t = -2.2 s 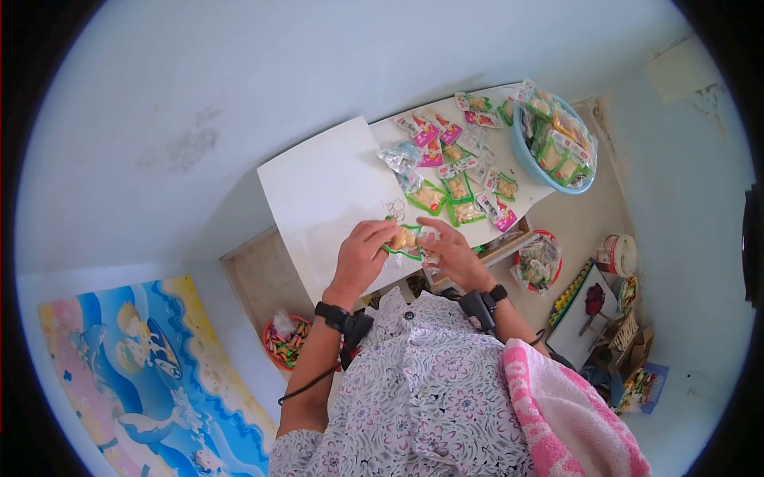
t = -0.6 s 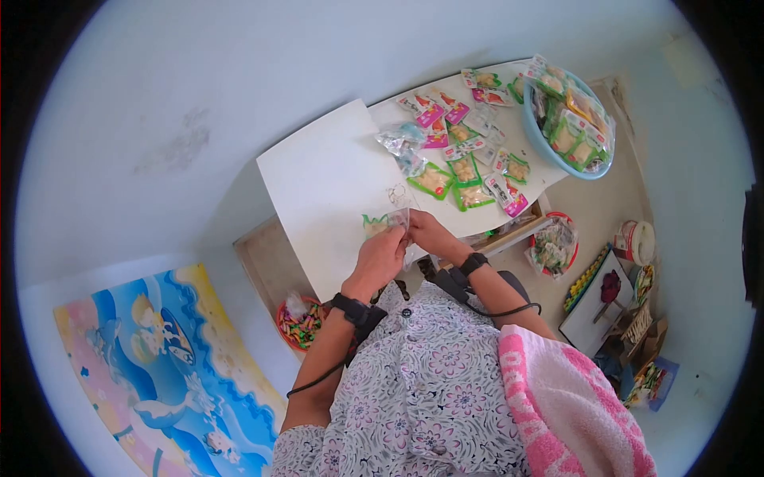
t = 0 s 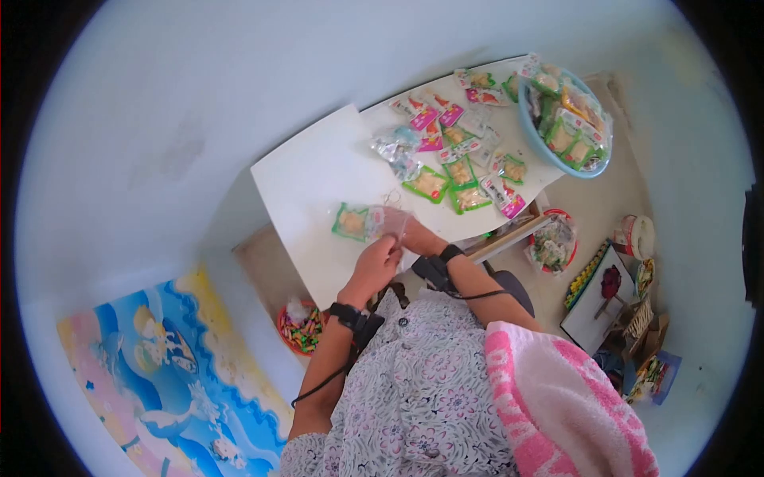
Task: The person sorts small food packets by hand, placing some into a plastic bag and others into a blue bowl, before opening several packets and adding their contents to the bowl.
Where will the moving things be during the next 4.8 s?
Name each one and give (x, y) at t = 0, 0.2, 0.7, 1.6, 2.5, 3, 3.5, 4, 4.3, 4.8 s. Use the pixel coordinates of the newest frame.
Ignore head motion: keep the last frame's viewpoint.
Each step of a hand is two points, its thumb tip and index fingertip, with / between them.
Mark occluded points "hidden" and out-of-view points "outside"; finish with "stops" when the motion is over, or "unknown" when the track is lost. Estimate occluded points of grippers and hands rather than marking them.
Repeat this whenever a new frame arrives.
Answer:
clear plastic zip bag: (362, 227) (367, 227) (392, 233) (392, 233) (392, 233) (392, 233) (392, 233) (392, 233) (392, 233) (370, 226)
green-edged snack packet: (511, 87) (511, 87) (511, 87) hidden (485, 78) (477, 89) (448, 177) (441, 214) (415, 273) (467, 244)
green-edged snack packet: (475, 80) (475, 80) (475, 80) (475, 80) (474, 87) (469, 106) (458, 163) (444, 160) stops
left hand: (400, 252)/(394, 251) (398, 247)/(392, 246) (440, 167)/(426, 161) (519, 93)/(524, 80) (485, 76)/(482, 70) (475, 91)/(473, 87) (450, 159)/(445, 155) (429, 206)/(427, 205) (384, 285)/(393, 278) (379, 276)/(376, 262)
right hand: (382, 238)/(374, 226) (398, 236)/(391, 228) (469, 234)/(463, 233) (492, 283)/(488, 281) (489, 274)/(484, 271) (491, 275)/(486, 273) (489, 268)/(483, 267) (483, 216)/(448, 235) (421, 266)/(410, 258) (476, 255)/(478, 248)

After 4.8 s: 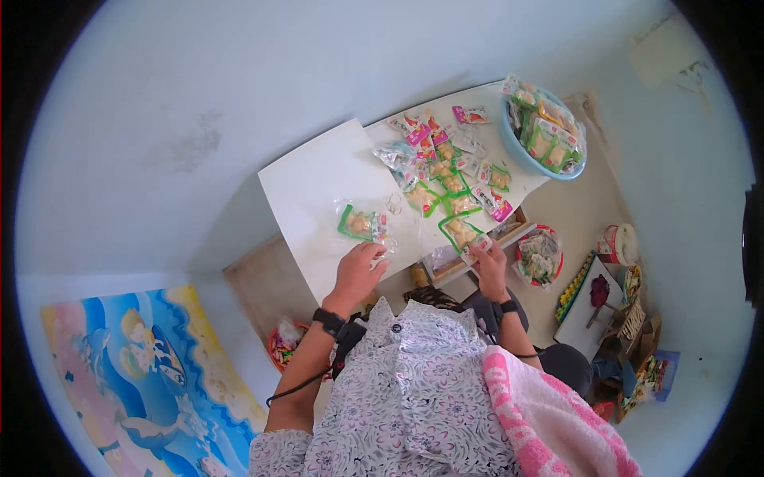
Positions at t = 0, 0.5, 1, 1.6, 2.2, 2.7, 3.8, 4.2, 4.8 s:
clear plastic zip bag: (372, 227) (370, 225) (372, 224) (380, 242) (377, 240) (372, 241) stops
green-edged snack packet: (464, 236) (423, 228) (419, 239) (387, 252) (375, 253) (370, 253) (357, 257) stops
green-edged snack packet: (438, 171) (438, 171) (438, 171) (438, 171) (438, 171) (438, 171) (438, 171) (438, 171) (452, 159)
left hand: (387, 263)/(383, 250) (420, 243)/(400, 239) (409, 234)/(405, 233) (361, 227)/(349, 214) (358, 233)/(334, 229) (357, 243)/(337, 231) (330, 242)/(316, 240) (319, 261)/(309, 262) (321, 250)/(306, 250)
right hand: (474, 244)/(475, 239) (440, 232)/(439, 226) (430, 240)/(426, 235) (402, 247)/(401, 247) (390, 247)/(388, 243) (388, 247)/(391, 236) (467, 196)/(466, 196) (450, 170)/(457, 169) (468, 167)/(469, 170)

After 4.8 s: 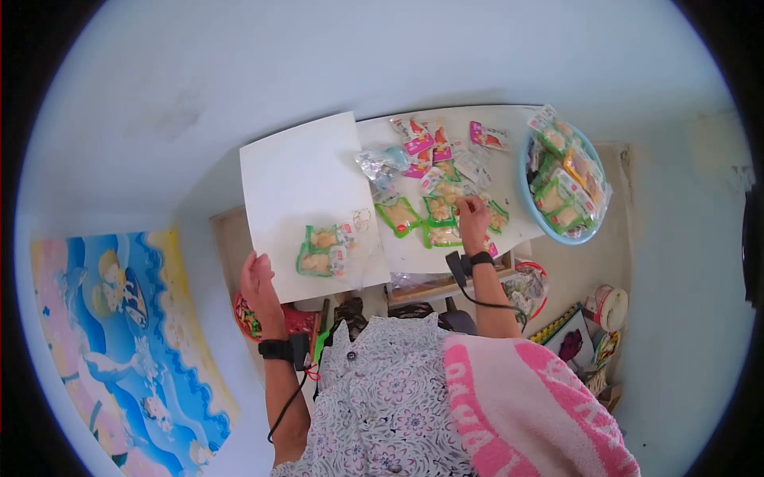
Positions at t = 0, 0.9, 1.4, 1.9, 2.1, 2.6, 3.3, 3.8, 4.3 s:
clear plastic zip bag: (334, 250) (334, 250) (338, 242) (338, 242) (335, 245) (349, 236) (349, 240) (347, 246) (352, 247)
green-edged snack packet: (443, 187) (325, 284) (398, 286) (368, 274) (358, 264) (327, 244) (338, 238) stops
left hand: (264, 261)/(255, 253) (335, 278)/(331, 261) (355, 289)/(337, 276) (355, 274)/(350, 269) (358, 274)/(356, 270) (361, 275)/(357, 270) (361, 268)/(359, 265) (359, 274)/(356, 272) (362, 273)/(360, 271)
right hand: (459, 200)/(460, 203) (349, 299)/(352, 284) (417, 287)/(419, 283) (389, 272)/(388, 270) (375, 266)/(373, 264) (363, 235)/(351, 235) (449, 233)/(452, 229) (435, 212)/(458, 204) (433, 222)/(442, 223)

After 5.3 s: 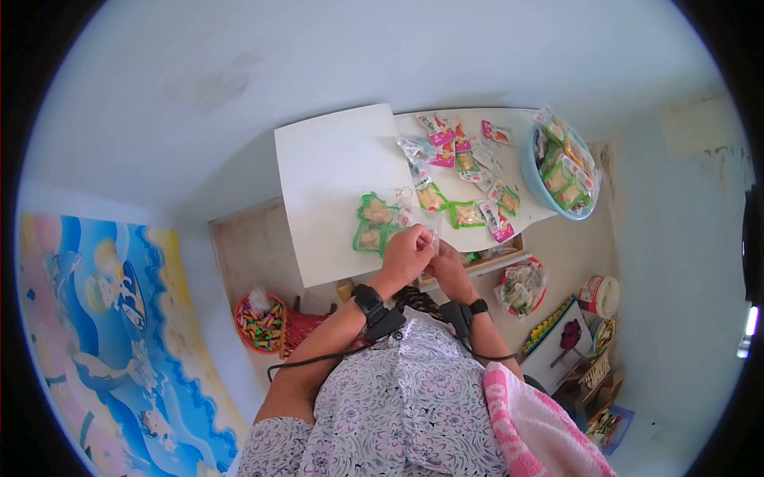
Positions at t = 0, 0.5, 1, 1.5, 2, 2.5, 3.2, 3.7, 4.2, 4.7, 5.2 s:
clear plastic zip bag: (394, 222) (392, 231) (384, 234) (383, 229) (342, 225) (360, 218) (354, 204) (349, 207) (355, 214) (353, 231) (347, 231)
green-edged snack packet: (382, 212) (377, 214) (374, 218) (371, 214) hidden hidden (338, 224) (337, 227) (338, 236) hidden hidden
green-edged snack packet: (426, 224) (396, 245) (374, 245) (373, 242) hidden hidden (371, 214) (367, 212) (373, 229) hidden hidden
left hand: (431, 246)/(428, 241) (362, 225)/(349, 211) (373, 244)/(346, 221) (374, 241)/(353, 225) (343, 246)/(309, 222) (360, 234)/(343, 202) (351, 231)/(337, 206) (364, 244)/(355, 220) (354, 248)/(349, 226) (345, 250)/(332, 219) (329, 231)/(336, 216)
right hand: (425, 249)/(419, 239) (421, 255)/(417, 259) (395, 252)/(397, 254) (405, 244)/(416, 232) (369, 203)/(360, 198) (373, 203)/(363, 197) (370, 230)/(379, 198) (366, 224)/(374, 206) (371, 241)/(370, 219) (374, 239)/(369, 229) (383, 225)/(379, 218)

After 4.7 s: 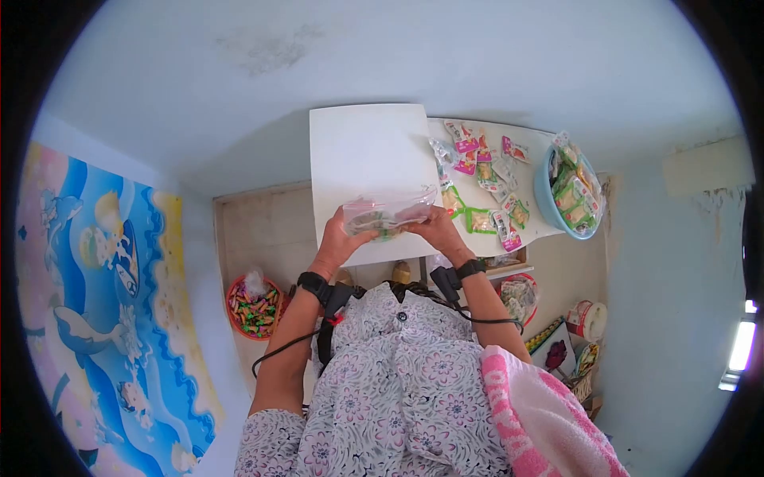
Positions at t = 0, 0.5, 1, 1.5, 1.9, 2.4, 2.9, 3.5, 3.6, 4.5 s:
clear plastic zip bag: (386, 216) (384, 213) (394, 214) (395, 215) (390, 213) (392, 224) (400, 224) (379, 205) (387, 207) (489, 204)
green-edged snack packet: hidden hidden hidden hidden hidden hidden hidden (385, 189) (394, 191) (496, 192)
green-edged snack packet: hidden hidden hidden hidden hidden hidden hidden (376, 222) (384, 224) (482, 220)
left hand: (376, 233)/(367, 201) (368, 210)/(376, 197) (368, 207)/(376, 197) (367, 193)/(381, 191) (358, 194)/(365, 186) (382, 214)/(377, 177) (383, 244)/(387, 213) (364, 193)/(366, 204) (368, 197)/(370, 206) (486, 193)/(481, 198)
right hand: (404, 227)/(401, 217) (418, 214)/(414, 207) (428, 204)/(422, 202) (406, 223)/(400, 216) (413, 206)/(410, 216) (409, 213)/(416, 219) (411, 205)/(417, 209) (433, 207)/(424, 205) (424, 212)/(412, 208) (509, 230)/(499, 221)

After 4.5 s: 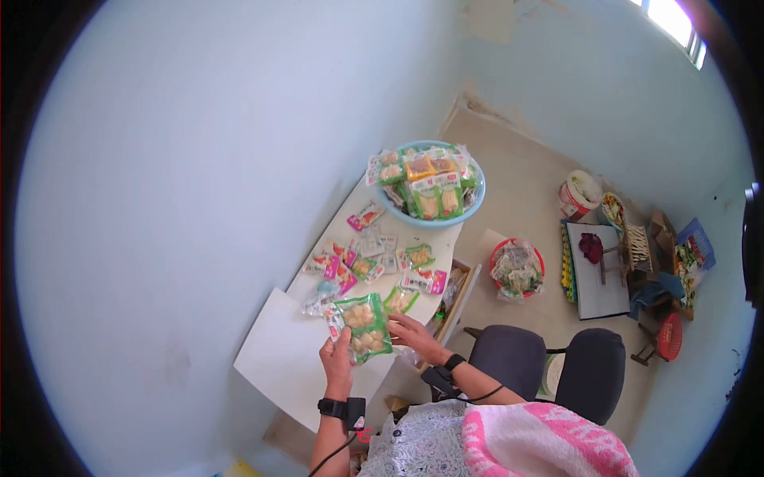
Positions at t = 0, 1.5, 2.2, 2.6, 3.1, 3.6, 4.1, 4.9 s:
clear plastic zip bag: (359, 327) (438, 145) (435, 145) (434, 145) (433, 142) (433, 136) stops
left hand: (346, 330)/(350, 331) (434, 142)/(435, 139) (431, 143)/(431, 139) (428, 146)/(431, 136) (428, 150)/(433, 126) (428, 144)/(430, 114) (417, 137)/(413, 112) (343, 335)/(334, 325)
right hand: (392, 323)/(386, 317) (476, 296)/(472, 297) (466, 322)/(465, 320) (468, 321)/(468, 318) (470, 324)/(471, 321) (468, 321)/(468, 318) (470, 321)/(469, 320) (453, 351)/(452, 348)

